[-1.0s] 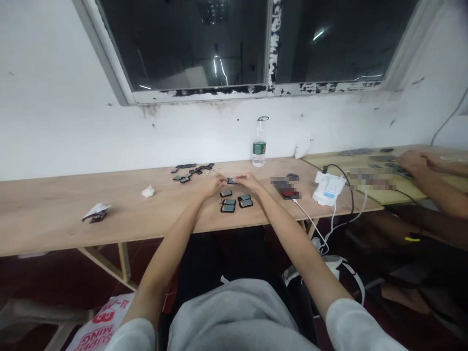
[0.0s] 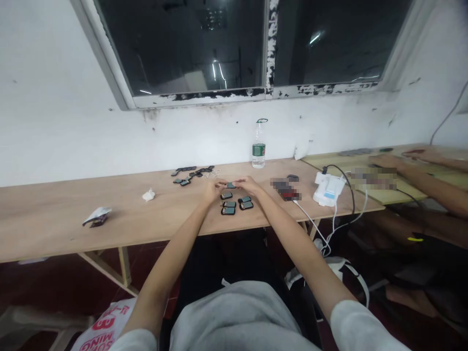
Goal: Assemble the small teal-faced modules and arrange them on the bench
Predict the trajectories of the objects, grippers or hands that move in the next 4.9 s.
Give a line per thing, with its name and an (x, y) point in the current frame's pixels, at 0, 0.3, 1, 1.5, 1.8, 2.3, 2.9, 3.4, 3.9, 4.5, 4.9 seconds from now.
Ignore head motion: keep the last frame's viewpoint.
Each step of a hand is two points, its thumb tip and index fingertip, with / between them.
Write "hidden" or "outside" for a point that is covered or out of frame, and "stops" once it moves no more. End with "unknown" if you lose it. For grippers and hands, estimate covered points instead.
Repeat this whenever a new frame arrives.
teal-faced black module: (228, 211) (228, 211) (228, 211) (228, 211) (228, 211) (228, 211) (228, 211) (228, 211) (228, 211) (228, 211) (228, 198)
teal-faced black module: (230, 185) (229, 188) (239, 191) stops
teal-faced black module: (245, 200) (245, 200) (245, 200) (245, 200) (245, 200) (241, 196) (234, 186) (234, 185) (235, 184) (242, 198) (241, 195)
left hand: (227, 185)/(228, 184) (227, 190)/(226, 186) (235, 210)/(236, 192) (237, 203)/(237, 193) (227, 196)/(227, 187) (218, 204)/(218, 205) (227, 188)/(228, 188) (231, 186)/(233, 186) (235, 187)/(229, 184) (235, 198)/(234, 189) (234, 203)/(235, 191)
right hand: (231, 185)/(232, 184) (230, 188)/(229, 186) (239, 189)/(237, 190) (239, 188)/(238, 189) (247, 198)/(245, 195) (244, 201)/(244, 197) (234, 185)/(236, 187) (235, 185)/(236, 187) (237, 184)/(236, 185) (242, 196)/(244, 196) (239, 202)/(234, 190)

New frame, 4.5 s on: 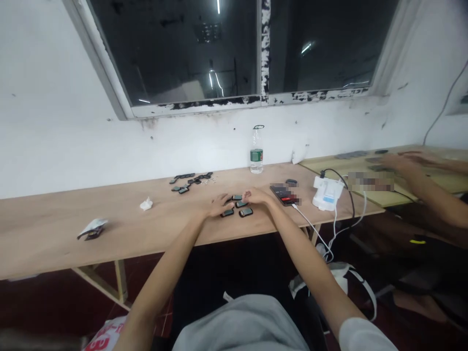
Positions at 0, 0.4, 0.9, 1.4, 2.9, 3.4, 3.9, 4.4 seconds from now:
left hand: (234, 204)/(233, 195) (234, 210)/(235, 197) (230, 211)/(231, 201) (220, 190)/(219, 190) (227, 195)/(227, 190) (226, 196)/(229, 191) (225, 194)/(228, 192) (223, 190)/(223, 191)
right hand: (242, 202)/(243, 202) (238, 208)/(233, 196) (235, 206)/(231, 199) (230, 195)/(230, 194) (226, 191)/(225, 191) (227, 192)/(227, 190) stops

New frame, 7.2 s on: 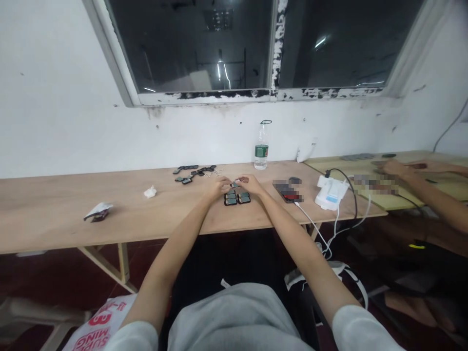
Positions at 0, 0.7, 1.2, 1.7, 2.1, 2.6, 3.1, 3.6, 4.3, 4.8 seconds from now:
left hand: (231, 187)/(233, 185) (232, 187)/(235, 186) (228, 181)/(230, 181) (215, 197)/(214, 193) (215, 199)/(219, 191) (222, 200)/(222, 194) (219, 199)/(218, 194) (225, 187)/(226, 185) (227, 189)/(229, 188) (221, 181)/(223, 182)
right hand: (235, 182)/(235, 181) (235, 182)/(235, 181) (235, 180)/(237, 180) (243, 189)/(243, 191) (241, 186)/(240, 187) (232, 197)/(235, 197) (230, 193)/(233, 191) (229, 184)/(232, 184) stops

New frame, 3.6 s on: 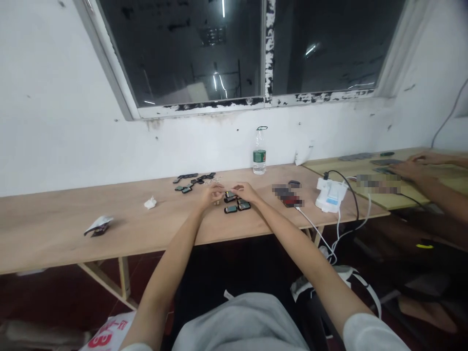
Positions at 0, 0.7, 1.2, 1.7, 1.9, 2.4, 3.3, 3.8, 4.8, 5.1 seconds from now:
teal-faced black module: (242, 201) (242, 201) (242, 201) (243, 201) (243, 201) (243, 202) (240, 194) (235, 193) stops
right hand: (228, 191)/(231, 191) (228, 190)/(231, 190) (229, 192)/(231, 192) (230, 199)/(230, 200) (232, 196)/(232, 197) (243, 203)/(249, 200) (240, 191)/(243, 188) (235, 189)/(236, 188) stops

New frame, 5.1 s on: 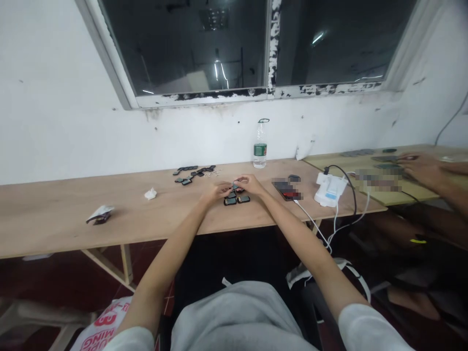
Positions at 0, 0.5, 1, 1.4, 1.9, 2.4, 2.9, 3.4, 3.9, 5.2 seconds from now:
teal-faced black module: (235, 186) (243, 184) (243, 188) stops
teal-faced black module: (244, 199) (244, 199) (244, 199) (244, 199) (244, 199) (242, 195) (232, 189) (233, 189) (235, 187) hidden
left hand: (231, 191)/(234, 187) (218, 182)/(218, 181) (211, 194)/(209, 195) (212, 199)/(211, 193) (213, 188)/(211, 189) (229, 194)/(227, 191) (230, 194)/(232, 188) (230, 193)/(233, 188) (230, 191)/(233, 187) (213, 198)/(213, 191)
right hand: (233, 183)/(235, 182) (243, 180)/(245, 182) unknown

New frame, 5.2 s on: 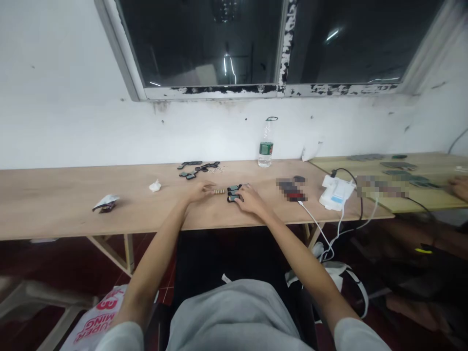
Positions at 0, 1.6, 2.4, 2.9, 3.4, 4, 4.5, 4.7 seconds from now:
left hand: (217, 194)/(216, 187) (225, 201)/(229, 199) (210, 193)/(209, 195) (215, 195)/(214, 191) unknown
right hand: (235, 199)/(235, 197) (231, 197)/(230, 193) (236, 200)/(235, 192) (250, 204)/(245, 197) (261, 198)/(253, 193) (260, 196)/(255, 193) (259, 197)/(256, 196) (258, 197)/(252, 188)

